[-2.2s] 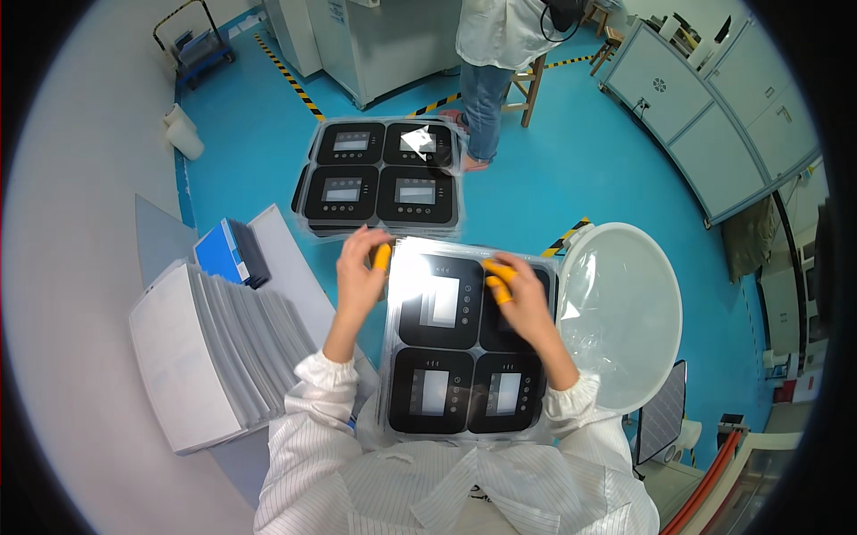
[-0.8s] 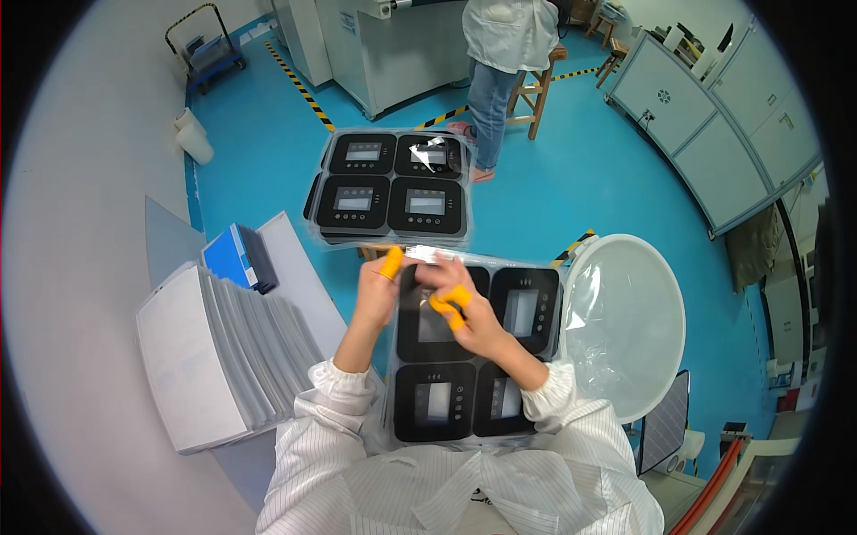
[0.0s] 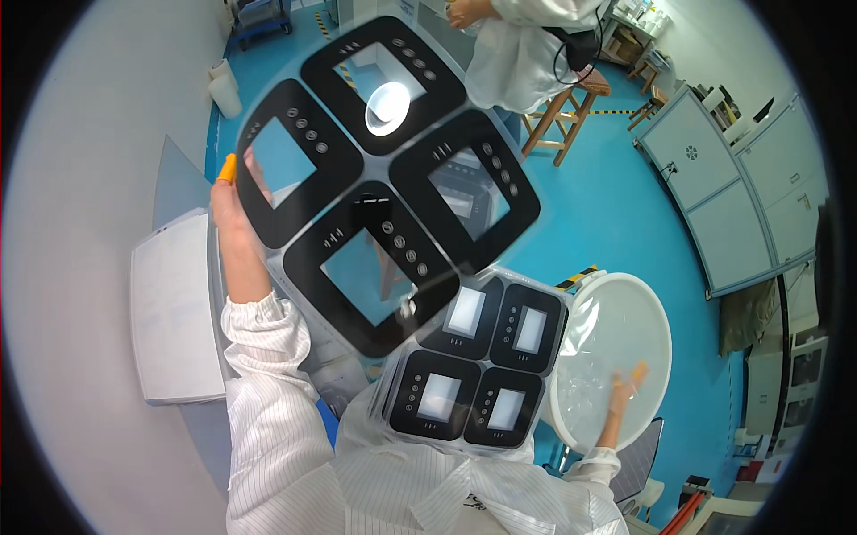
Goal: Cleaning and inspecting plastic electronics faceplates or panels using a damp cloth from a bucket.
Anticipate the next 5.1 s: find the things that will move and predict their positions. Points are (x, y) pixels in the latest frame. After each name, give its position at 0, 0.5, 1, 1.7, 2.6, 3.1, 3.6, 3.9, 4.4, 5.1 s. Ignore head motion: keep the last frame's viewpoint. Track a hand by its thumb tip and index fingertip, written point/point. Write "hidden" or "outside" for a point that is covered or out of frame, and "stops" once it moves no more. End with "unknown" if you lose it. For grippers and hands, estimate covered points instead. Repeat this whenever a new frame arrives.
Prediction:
sheet of four black faceplates: (379, 171) (432, 180) (490, 194) (469, 204) (470, 134) (473, 131) (471, 159) (486, 168) stops
clear protective film: (596, 368) (595, 365) (584, 363) (603, 375) (594, 368) (597, 389) hidden hidden hidden hidden
left hand: (234, 158)/(247, 145) (279, 148)/(289, 135) (292, 137)/(314, 129) (319, 139)/(330, 127) (318, 140)/(338, 125) (345, 156)/(357, 141) (340, 177)/(342, 169) (349, 207)/(314, 188) (412, 252)/(424, 236) (443, 266)/(447, 235)
right hand: (619, 378)/(640, 369) (584, 392)/(590, 389) (564, 404)/(566, 401) (606, 408)/(604, 410) (585, 408)/(586, 405) (601, 439)/(598, 437) (614, 395)/(616, 389) (574, 387)/(572, 385) (558, 311)/(555, 294) (461, 285)/(470, 245)

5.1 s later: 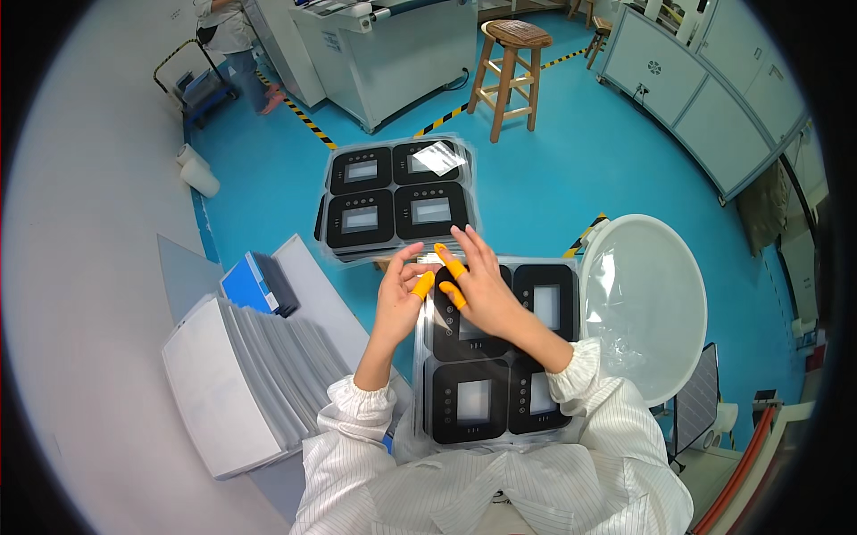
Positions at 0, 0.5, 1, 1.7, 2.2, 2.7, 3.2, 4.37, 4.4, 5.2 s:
sheet of four black faceplates: (509, 354) (508, 355) (479, 329) (364, 173) (387, 187) (406, 190) (407, 172) (468, 134) (475, 129) (509, 137)
clear protective film: hidden (507, 353) (495, 315) (655, 311) (626, 322) (625, 317) (619, 325) hidden hidden hidden
left hand: (428, 278)/(421, 247) (423, 276)/(427, 256) (360, 244)/(376, 246) (240, 219)/(246, 202) (259, 205)/(266, 196) (289, 204)/(292, 196) (291, 205)/(294, 195) (305, 195)/(320, 175) (300, 195)/(320, 170) (490, 317)/(471, 227)
right hand: (452, 289)/(444, 249) (459, 285)/(453, 269) (505, 340)/(500, 341) (695, 332)/(699, 314) (626, 367)/(642, 347) (643, 315)/(646, 306) (632, 305)/(631, 294) (544, 315)/(523, 302) (546, 317)/(526, 304) (572, 307)/(552, 298)

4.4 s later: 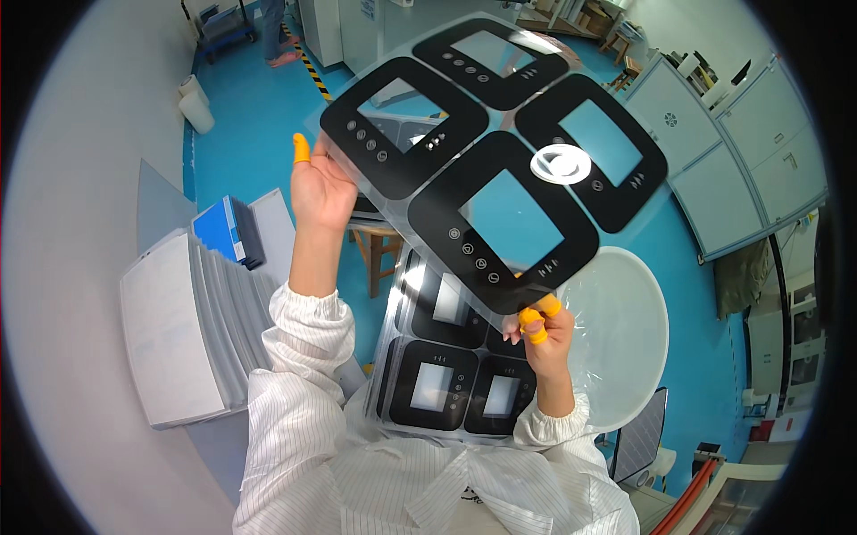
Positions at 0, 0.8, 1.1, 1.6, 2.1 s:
sheet of four black faceplates: (502, 122) (531, 140) (538, 135) (526, 136) (491, 161)
left hand: (305, 140)/(334, 119) (482, 309)/(484, 213) (480, 298)/(489, 231) (487, 303)/(494, 260) (480, 333)/(484, 311)
right hand: (534, 322)/(512, 305) (566, 316)/(543, 304) (564, 315)/(542, 303) (591, 331)/(564, 312) (604, 362)/(573, 338)

